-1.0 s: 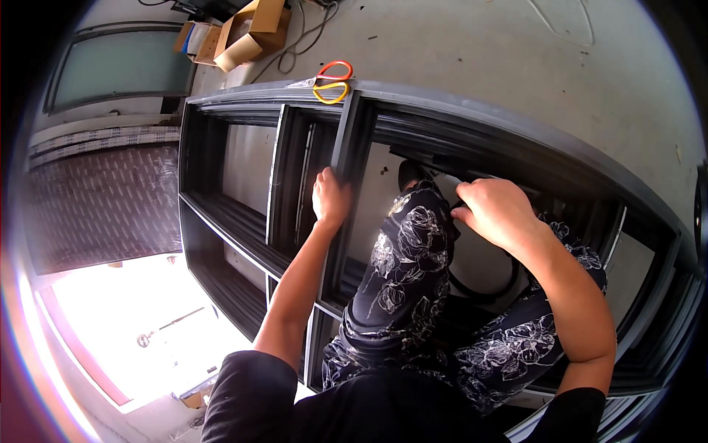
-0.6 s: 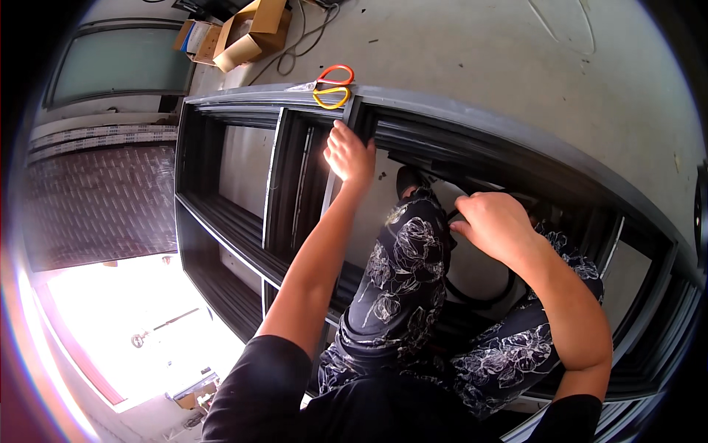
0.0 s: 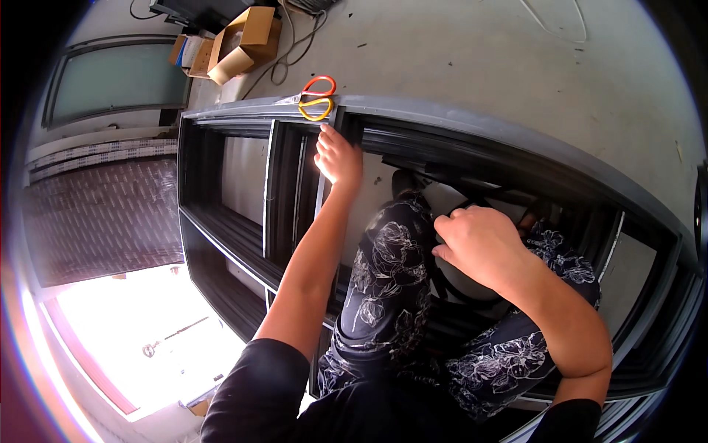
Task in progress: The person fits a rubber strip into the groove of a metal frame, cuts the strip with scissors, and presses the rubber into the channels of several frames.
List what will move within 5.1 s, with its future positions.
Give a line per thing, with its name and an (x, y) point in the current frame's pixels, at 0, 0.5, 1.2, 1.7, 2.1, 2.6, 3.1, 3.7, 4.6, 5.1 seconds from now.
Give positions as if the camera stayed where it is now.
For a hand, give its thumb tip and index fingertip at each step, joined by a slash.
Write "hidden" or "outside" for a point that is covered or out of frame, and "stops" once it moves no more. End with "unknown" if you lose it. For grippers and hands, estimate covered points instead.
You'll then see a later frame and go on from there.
black rubber strips: (465, 297) (458, 296) (460, 301) (488, 296) (488, 294) (455, 266) (452, 238) stops
left hand: (350, 147)/(319, 128) (340, 153)/(314, 130) (341, 181)/(311, 163) (339, 220)/(320, 216) (348, 174)/(331, 171) (330, 192)/(310, 183) (328, 248)/(315, 243) (308, 164)/(294, 162) (342, 192)/(335, 189) (442, 416)/(439, 419)
right hand: (440, 253)/(453, 239) (442, 254)/(457, 240) (448, 246)/(461, 233) (460, 235)/(473, 221) (458, 232)/(467, 216) (474, 201)/(491, 187) (493, 347)/(482, 343) (520, 344)/(519, 339) (496, 202)/(498, 195) (456, 195)/(449, 170)

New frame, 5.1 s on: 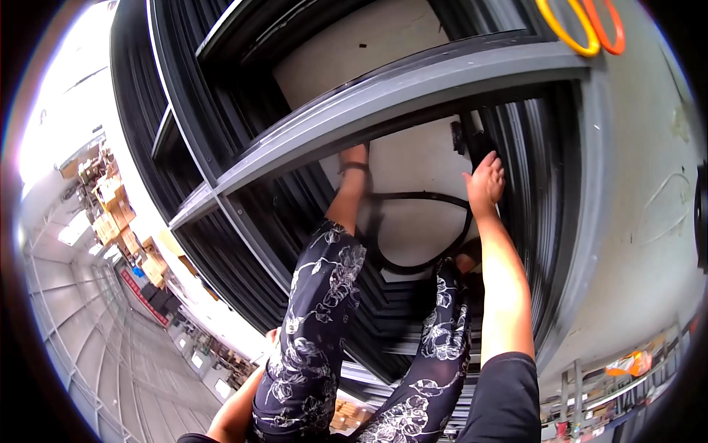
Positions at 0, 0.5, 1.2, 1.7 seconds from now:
black rubber strips: (442, 199) (456, 198) (372, 257) (238, 303)
left hand: (281, 335)/(277, 333) (267, 299)/(270, 297) (398, 370)/(394, 320) outside/(269, 418)
right hand: (469, 174)/(495, 152) (473, 189)/(479, 186) (387, 347)/(392, 318) (439, 314)/(439, 296)

